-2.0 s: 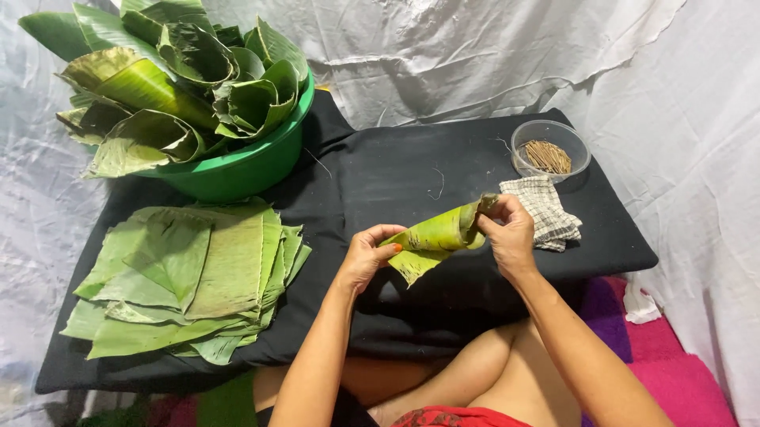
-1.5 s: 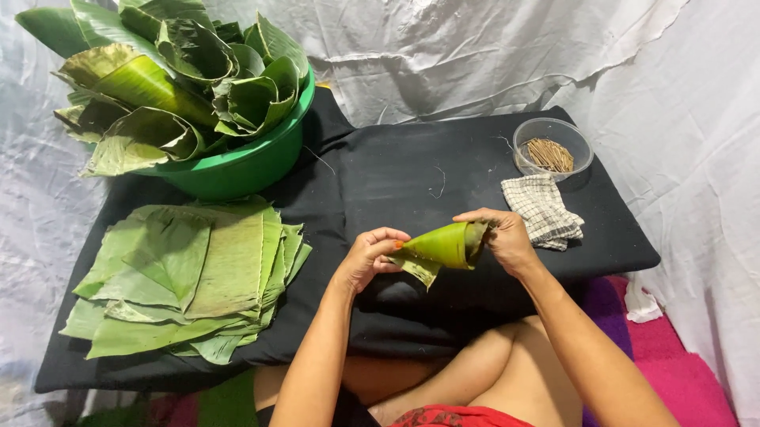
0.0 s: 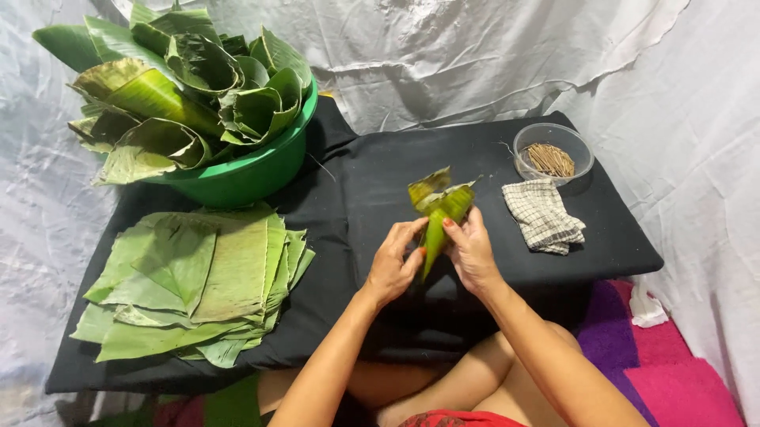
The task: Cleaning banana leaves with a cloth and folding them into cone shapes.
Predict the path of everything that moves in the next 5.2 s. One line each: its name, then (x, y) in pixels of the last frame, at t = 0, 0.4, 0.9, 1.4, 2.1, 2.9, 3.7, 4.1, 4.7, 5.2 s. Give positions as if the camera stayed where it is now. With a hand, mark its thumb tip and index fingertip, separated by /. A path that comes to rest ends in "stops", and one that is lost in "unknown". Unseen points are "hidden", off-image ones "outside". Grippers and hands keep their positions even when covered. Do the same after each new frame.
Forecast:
yellow-green banana leaf cone: (438, 219) (439, 241) (439, 246) (444, 244) (446, 223) (474, 203) (506, 151) (503, 149) (491, 152) (493, 154)
left hand: (424, 248)/(428, 217) (418, 222)/(396, 199) (431, 225)/(424, 230) (429, 216)/(426, 237) (441, 229)/(442, 230) (462, 189)/(461, 189) (501, 161)/(504, 148) (498, 151)/(498, 140) (486, 155)/(483, 146) (489, 156)/(487, 148)
right hand: (441, 218)/(454, 198) (458, 224)/(459, 202) (440, 249)/(448, 211) (424, 252)/(445, 207) (442, 252)/(444, 236) (496, 218)/(501, 197) (527, 158)/(533, 146) (540, 148)/(542, 138) (520, 160)/(517, 163) (545, 156)/(543, 162)

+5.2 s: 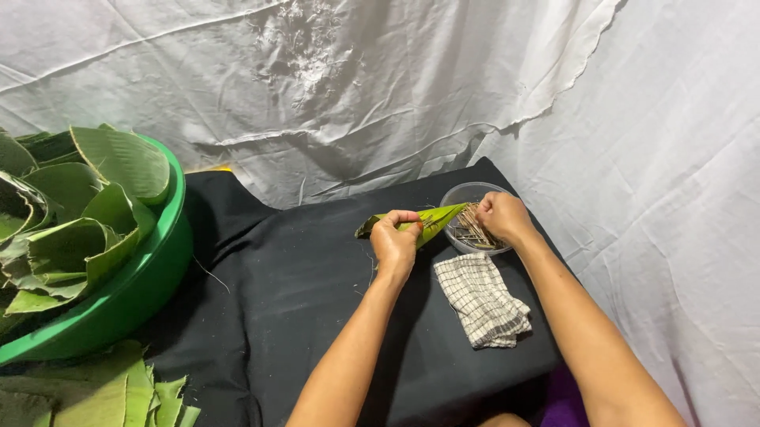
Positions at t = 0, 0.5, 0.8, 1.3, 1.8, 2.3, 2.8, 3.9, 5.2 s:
yellow-green banana leaf cone: (424, 223) (426, 223) (427, 222) (422, 224) (420, 223) (429, 226) (431, 228) (351, 303) (342, 332)
thin wooden toothpick: hidden hidden hidden (433, 227) (432, 232) (431, 236) (427, 242) hidden hidden
left hand: (420, 226)/(416, 216) (422, 225)/(420, 215) (422, 227)/(419, 215) (427, 233)/(422, 214) (431, 236)/(428, 220) (416, 227)/(410, 217) (419, 238)/(412, 224) (327, 294)/(290, 257) (312, 336)/(305, 318)
right hand: (483, 215)/(482, 221) (465, 225)/(465, 226) (479, 219)/(479, 219) (445, 231)/(438, 228) (437, 237)/(438, 235) (433, 240)/(432, 235) (431, 238)/(439, 235) (410, 326)/(414, 305) (397, 346)/(403, 323)

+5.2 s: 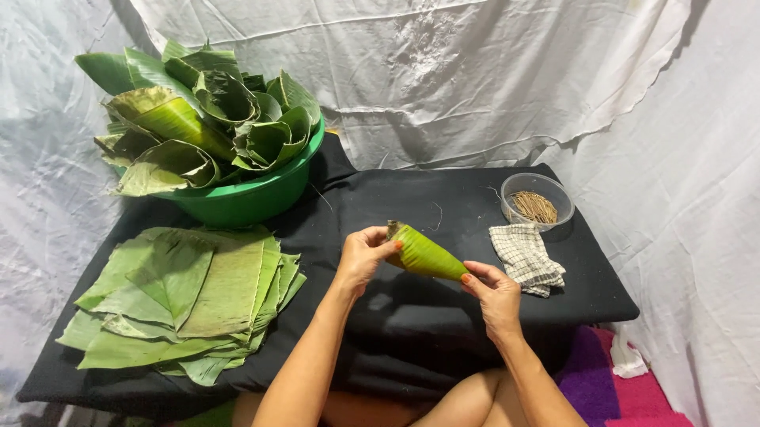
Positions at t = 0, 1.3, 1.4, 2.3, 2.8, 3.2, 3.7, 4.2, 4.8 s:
yellow-green banana leaf cone: (423, 254) (394, 255) (391, 255) (324, 256) (243, 238) (147, 186) (105, 154) (131, 146) (152, 144)
thin wooden toothpick: hidden (410, 268) (404, 267) (332, 265) (258, 240) (172, 186) hidden hidden hidden
left hand: (407, 244)/(400, 234) (362, 259)/(358, 226) (353, 258)/(351, 228) (275, 250)/(280, 238) (184, 247)/(184, 230) (63, 203)/(66, 188) (14, 163)/(23, 157) (83, 158)/(82, 149) (109, 154)/(117, 144)
right hand: (460, 276)/(467, 262) (444, 278)/(449, 265) (444, 276)/(445, 265) (382, 271)/(381, 259) (318, 236)/(315, 225) (242, 181)/(243, 166) (203, 161)/(199, 140) (193, 161)/(184, 133) (196, 165)/(189, 128)

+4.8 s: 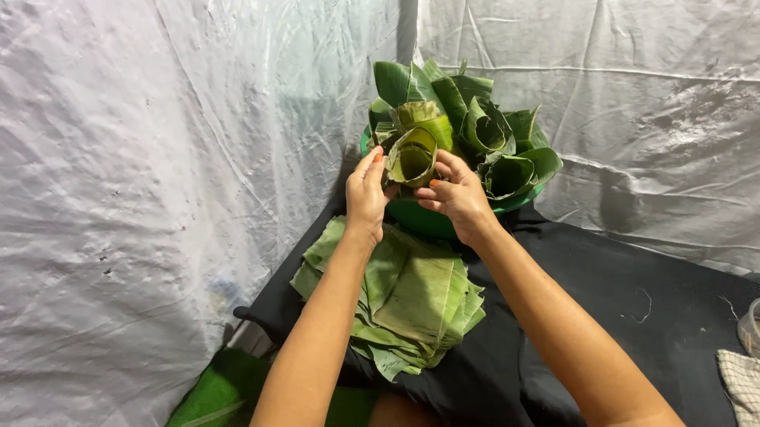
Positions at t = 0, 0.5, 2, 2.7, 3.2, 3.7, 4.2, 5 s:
brownish-green banana leaf sheet: (418, 297) (418, 297) (394, 281) (421, 323) (443, 329) (480, 339) (554, 358) (659, 377)
left hand: (380, 157)/(380, 148) (364, 209)/(363, 194) (368, 288)/(353, 271) (354, 296)/(329, 255) (369, 313)/(371, 289) (400, 306)/(403, 296) (470, 344)/(484, 308) (559, 371)/(576, 322)
right hand: (434, 185)/(437, 150) (443, 218)/(453, 181) (428, 304)/(439, 284) (471, 335)/(483, 299) (497, 340)/(503, 312) (533, 365)/(542, 322) (608, 393)/(622, 350) (741, 409)/(740, 379)

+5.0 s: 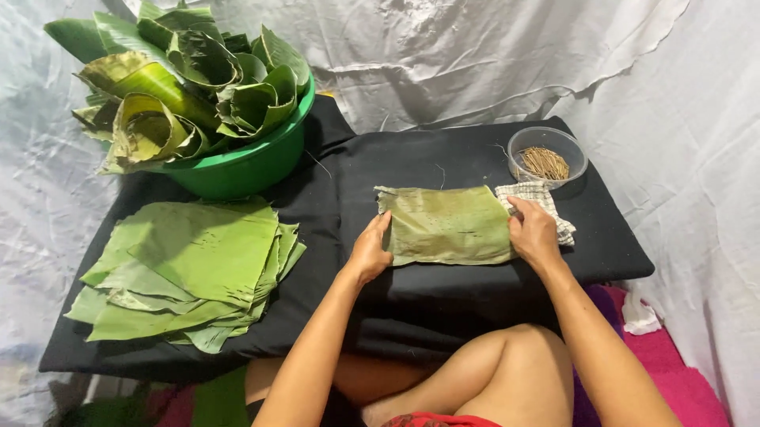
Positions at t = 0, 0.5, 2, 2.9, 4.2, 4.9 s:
white checkered cloth: (540, 209) (533, 202) (475, 213) (450, 214) (476, 215) (460, 223)
left hand: (387, 259)/(389, 212) (397, 263)/(382, 220) (390, 261)/(380, 221) (385, 257)/(381, 219) (494, 237)/(478, 216) (473, 247)/(468, 215)
right hand: (512, 220)/(506, 199) (545, 212)/(538, 196) (463, 231)/(458, 215) (492, 219)/(492, 205) (514, 254)/(516, 241) (515, 253)/(516, 238)

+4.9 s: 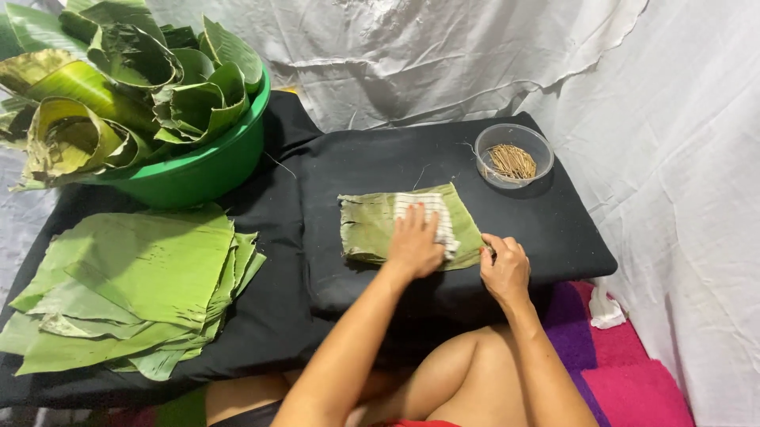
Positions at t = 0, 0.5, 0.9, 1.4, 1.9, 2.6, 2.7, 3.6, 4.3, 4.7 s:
white checkered cloth: (426, 223) (368, 233) (421, 222) (398, 223) (445, 222) (420, 222) (434, 223) (425, 226) (420, 231) (420, 231)
left hand: (439, 248)/(434, 214) (381, 258)/(376, 226) (440, 249)/(440, 215) (414, 249)/(411, 217) (458, 250)/(456, 214) (437, 251)/(434, 214) (449, 253)/(447, 217) (441, 255)/(436, 220) (355, 243)/(351, 213) (342, 242)/(350, 216)
right hand: (482, 252)/(483, 237) (483, 252)/(484, 237) (482, 251)/(482, 236) (481, 252)/(482, 237) (480, 251)/(482, 236) (481, 251)/(481, 235) (481, 251)/(481, 236) (480, 250)/(480, 235) (479, 251)/(480, 235) (461, 243)/(464, 225)

